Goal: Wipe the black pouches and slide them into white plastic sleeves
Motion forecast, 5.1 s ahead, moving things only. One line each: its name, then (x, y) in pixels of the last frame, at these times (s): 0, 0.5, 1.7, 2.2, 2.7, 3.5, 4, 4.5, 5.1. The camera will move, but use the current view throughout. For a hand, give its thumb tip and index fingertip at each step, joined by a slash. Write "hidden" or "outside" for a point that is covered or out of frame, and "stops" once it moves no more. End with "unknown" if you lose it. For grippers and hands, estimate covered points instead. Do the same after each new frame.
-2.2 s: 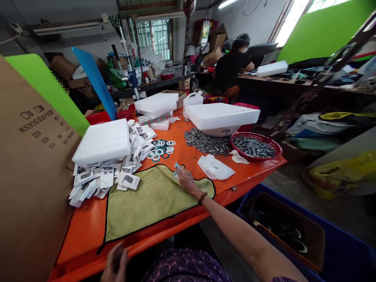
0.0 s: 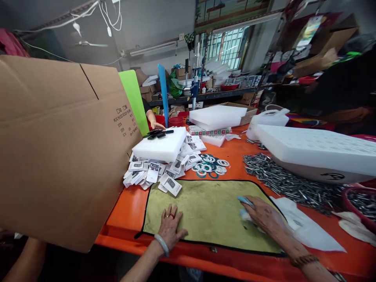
blue and white wiping rag: (246, 208) (245, 193) stops
white slotted foam tray: (160, 144) (160, 144) (165, 148) (168, 150) (167, 149) (165, 146) stops
black flap pouch: hidden hidden (163, 136) (163, 136) (163, 136) (163, 136) (164, 141) (172, 143) (183, 180)
left hand: (186, 233)/(182, 213) (162, 222)/(163, 208) unknown
right hand: (242, 201)/(240, 200) (208, 161)/(209, 159) (175, 147)/(178, 141) (177, 146)/(179, 140) (179, 143)/(179, 143) (169, 137)/(164, 138) (171, 142)/(166, 141) (174, 148)/(172, 142) (183, 179)/(183, 176)

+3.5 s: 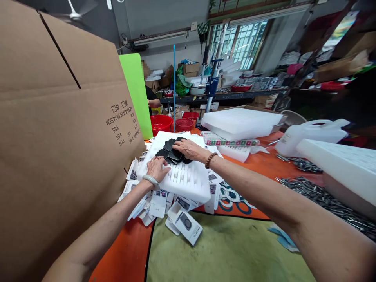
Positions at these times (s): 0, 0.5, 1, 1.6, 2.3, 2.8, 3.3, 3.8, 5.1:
blue and white wiping rag: (284, 238) (284, 238) (284, 238) (284, 238) (284, 238) (284, 238) (276, 228) outside outside
black flap pouch: (178, 156) (179, 161) (194, 166) outside outside outside outside outside outside
left hand: (169, 168)/(168, 167) (170, 172)/(172, 163) (179, 172)/(178, 160) (224, 278)/(220, 258) outside outside outside outside outside
right hand: (181, 149)/(174, 150) (186, 157)/(178, 154) (190, 168)/(186, 158) (221, 251)/(215, 231) outside outside (311, 261)/(302, 240) outside outside

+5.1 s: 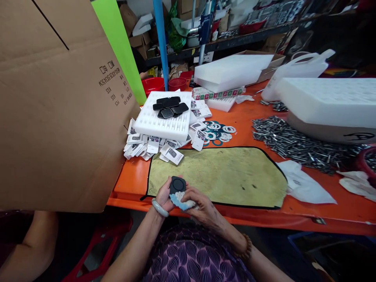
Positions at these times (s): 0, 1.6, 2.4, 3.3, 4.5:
blue and white wiping rag: (182, 201) hidden (188, 129) (192, 195) (200, 209)
black flap pouch: (177, 187) (164, 177) (161, 179) stops
black flap pouch: (180, 108) (180, 108) (172, 119) (178, 167) (187, 187)
left hand: (172, 176)/(183, 177) (165, 181)/(164, 173) (162, 137)/(163, 140) (172, 158)/(175, 156) (183, 180)/(182, 174)

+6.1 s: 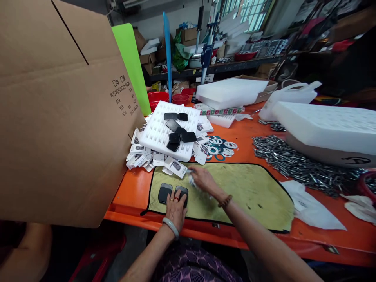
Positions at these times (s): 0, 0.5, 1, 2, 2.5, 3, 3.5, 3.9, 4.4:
blue and white wiping rag: (193, 180) (191, 145) (199, 155) (195, 199) (226, 215) (214, 215) (203, 209) (225, 217) (215, 210)
black flap pouch: (187, 136) (180, 134) (186, 137) (202, 198) (204, 208) (203, 211) (191, 212) (204, 202) (197, 200)
left hand: (185, 210)/(187, 195) (180, 175)/(179, 162) (181, 156)/(179, 147) (196, 186)/(207, 191) (192, 190)/(212, 204) (189, 195)/(199, 200) (182, 196)/(191, 203) (191, 207)/(190, 203) (187, 208)/(190, 194)
right hand: (192, 171)/(187, 170) (187, 139)/(183, 136) (195, 145)/(193, 147) (194, 188)/(189, 189) (210, 190)/(206, 191) (205, 198)/(200, 199) (197, 222)/(187, 212) (204, 197)/(200, 195) (195, 192)/(194, 190)

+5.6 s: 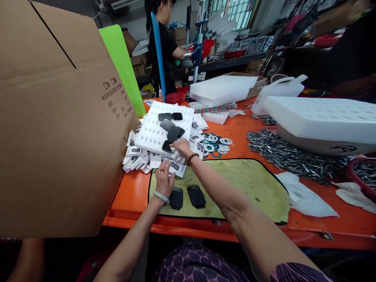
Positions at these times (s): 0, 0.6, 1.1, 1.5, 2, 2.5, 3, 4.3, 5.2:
blue and white wiping rag: (179, 154) (183, 158) (217, 199) (199, 193) (228, 210) (225, 224) hidden (195, 152) (208, 197)
black flap pouch: (170, 142) (176, 143) (200, 171) (199, 186) (205, 203) (202, 211) (196, 214) (212, 196) (212, 196)
black flap pouch: (172, 128) (169, 129) (174, 132) (174, 132) (174, 132) (174, 132) (174, 132) (173, 133) (186, 187)
left hand: (175, 173)/(173, 163) (167, 139)/(174, 131) (185, 158)/(195, 162) (193, 183)/(202, 187) (194, 193)/(210, 203) (190, 196)/(203, 204) (188, 196)/(195, 202) (193, 204)/(196, 191) (181, 179)/(190, 185)
right hand: (170, 145)/(174, 144) (175, 151)/(182, 150) (200, 181)/(197, 183) (198, 189)/(196, 187) (213, 183)/(209, 185) (214, 203)/(209, 202) (207, 226)/(196, 211) (179, 141)/(187, 134) (198, 188)/(200, 188)

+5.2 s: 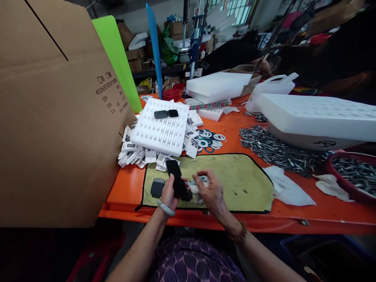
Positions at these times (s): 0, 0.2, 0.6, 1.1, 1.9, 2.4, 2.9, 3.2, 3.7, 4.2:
blue and white wiping rag: (198, 188) (189, 180) (216, 205) (204, 217) (244, 205) (236, 174) (214, 167) (201, 162) (179, 155) (197, 178)
black flap pouch: (178, 179) (190, 177) (197, 199) (191, 208) (225, 189) (219, 188) (219, 188) (219, 188) (219, 188) hidden
black flap pouch: (166, 114) (166, 114) (166, 114) (166, 114) (166, 114) (166, 114) (163, 114) (162, 115) (162, 137) (168, 180)
left hand: (173, 172)/(182, 178) (178, 179)/(193, 183) (186, 188)/(203, 199) (181, 189)/(191, 197) (196, 196)/(195, 194) (200, 199)/(203, 191) (179, 198)/(182, 188) (177, 200)/(178, 191) (157, 174)/(160, 170) (169, 176)/(176, 180)
right hand: (189, 179)/(191, 180) (183, 183)/(179, 184) (202, 179)/(199, 181) (199, 203)/(191, 198) (226, 185)/(224, 183) (216, 158)/(214, 157) (172, 115)/(170, 109) (170, 115)/(168, 111) (165, 144)/(165, 147) (187, 166)/(187, 167)

